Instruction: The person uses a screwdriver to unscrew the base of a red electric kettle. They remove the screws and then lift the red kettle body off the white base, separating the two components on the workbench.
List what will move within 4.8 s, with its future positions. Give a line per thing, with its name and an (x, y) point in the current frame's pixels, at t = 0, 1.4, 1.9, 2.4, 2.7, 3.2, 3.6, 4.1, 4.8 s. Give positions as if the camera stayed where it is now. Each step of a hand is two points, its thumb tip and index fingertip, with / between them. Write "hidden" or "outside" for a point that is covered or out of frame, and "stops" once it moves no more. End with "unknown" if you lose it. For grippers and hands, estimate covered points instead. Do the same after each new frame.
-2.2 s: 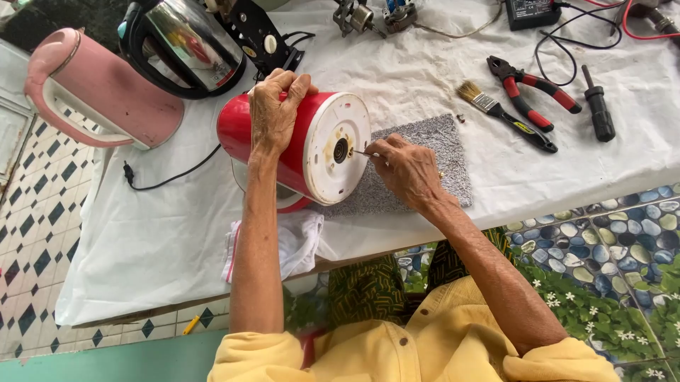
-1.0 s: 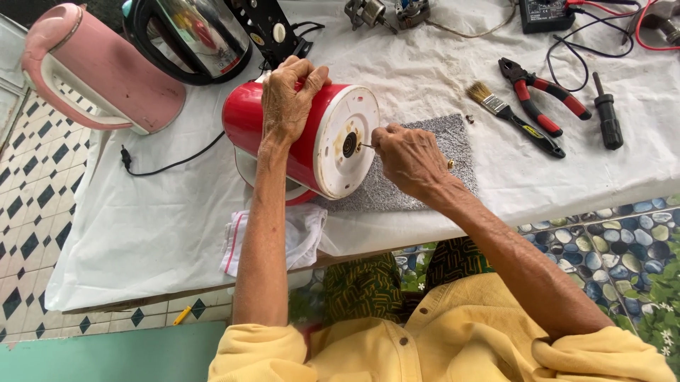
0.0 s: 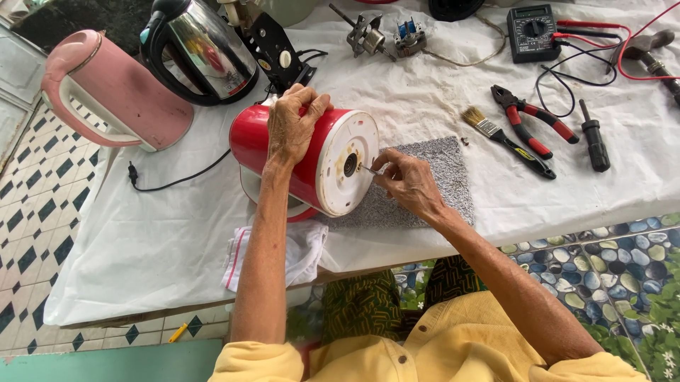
right hand: (375, 179)/(374, 169) (380, 167)/(377, 165) (381, 167)/(377, 165) (381, 167)/(374, 162) (380, 169)/(374, 170) (379, 182)/(378, 176) (384, 174)/(383, 175) (382, 175)/(380, 174) (377, 174)/(377, 168)

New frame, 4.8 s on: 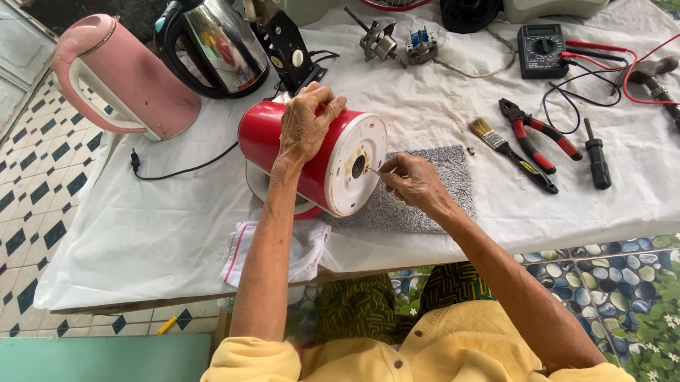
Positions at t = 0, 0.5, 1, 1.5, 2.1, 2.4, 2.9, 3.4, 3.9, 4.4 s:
thin metal screwdriver: (382, 175) (385, 185) (392, 176) (405, 181) (415, 177) (417, 175) (419, 173) (420, 172) (415, 183) (388, 169)
left hand: (344, 99)/(338, 113) (345, 98)/(339, 113) (346, 99)/(336, 113) (344, 102)/(332, 118) (336, 101)/(330, 117) (332, 102)/(331, 121) (342, 101)/(343, 115) (339, 101)/(336, 116) (360, 99)/(350, 112) (345, 93)/(338, 106)
right hand: (383, 177)/(383, 171) (382, 189)/(383, 180) (390, 181)/(392, 172) (408, 184)/(403, 179) (414, 178)/(408, 168) (418, 177)/(411, 168) (421, 177)/(417, 166) (420, 177)/(417, 166) (419, 186)/(412, 178) (389, 171)/(386, 164)

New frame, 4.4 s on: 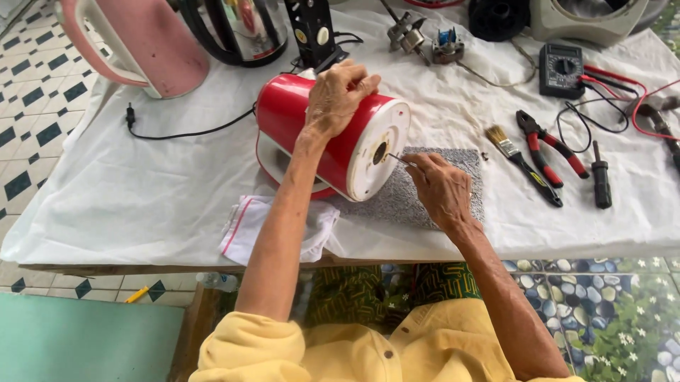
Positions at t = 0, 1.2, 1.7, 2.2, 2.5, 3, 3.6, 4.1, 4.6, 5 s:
right hand: (408, 164)/(405, 158) (411, 162)/(407, 157) (407, 155)/(403, 150) (414, 154)/(410, 150) (404, 170)/(400, 167) (405, 169)/(401, 165) (404, 174)/(396, 166) stops

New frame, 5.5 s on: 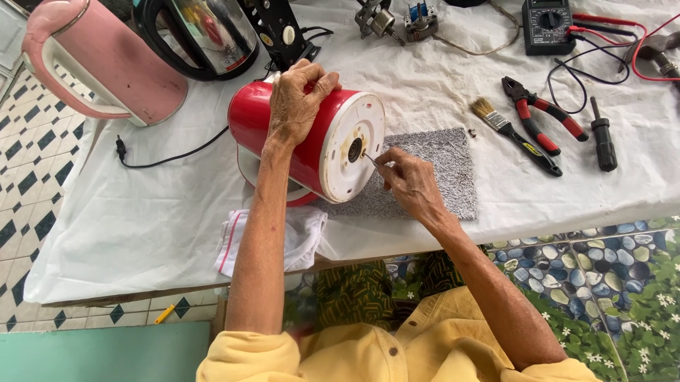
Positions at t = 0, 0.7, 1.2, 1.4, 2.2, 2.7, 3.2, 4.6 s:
thin metal screwdriver: (377, 164) (377, 162) (371, 166) (390, 152) (381, 166) stops
right hand: (380, 167)/(377, 165) (381, 162)/(378, 165) (375, 169)/(372, 167) (393, 153)/(391, 152) (383, 167)/(382, 163) stops

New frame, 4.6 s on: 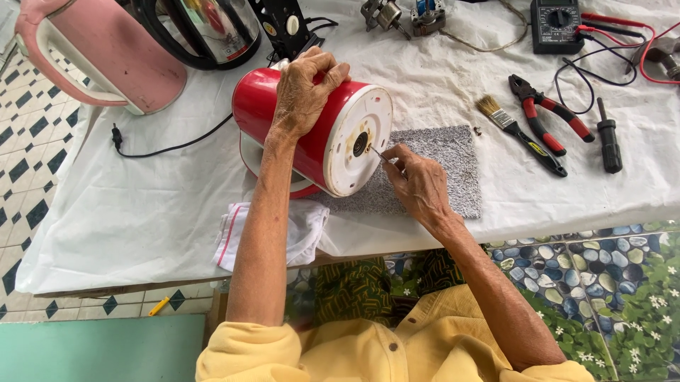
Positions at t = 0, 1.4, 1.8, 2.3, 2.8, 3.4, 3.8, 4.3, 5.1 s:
right hand: (387, 163)/(385, 158) (388, 164)/(385, 158) (388, 163)/(385, 158) (388, 163)/(385, 158) (388, 164)/(386, 159) (391, 155)/(391, 157) (393, 155)/(391, 153) (397, 153)/(395, 148) (390, 150)/(389, 143)

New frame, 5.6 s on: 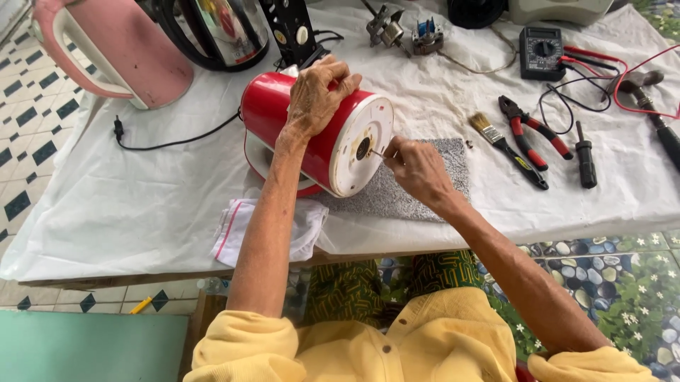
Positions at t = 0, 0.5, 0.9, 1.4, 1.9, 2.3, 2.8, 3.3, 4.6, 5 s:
thin metal screwdriver: (385, 157) (383, 158) (385, 159) (386, 159) (385, 159) (383, 162) (382, 164) (378, 169) (385, 158) (385, 157)
right hand: (391, 160)/(391, 162) (391, 162)/(389, 164) (386, 162)/(388, 169) (390, 160)/(392, 162) (389, 162)/(390, 163) (385, 163)/(384, 161) (381, 165)/(384, 169) (376, 169)/(377, 172) (388, 165)/(385, 156) (390, 161)/(386, 156)

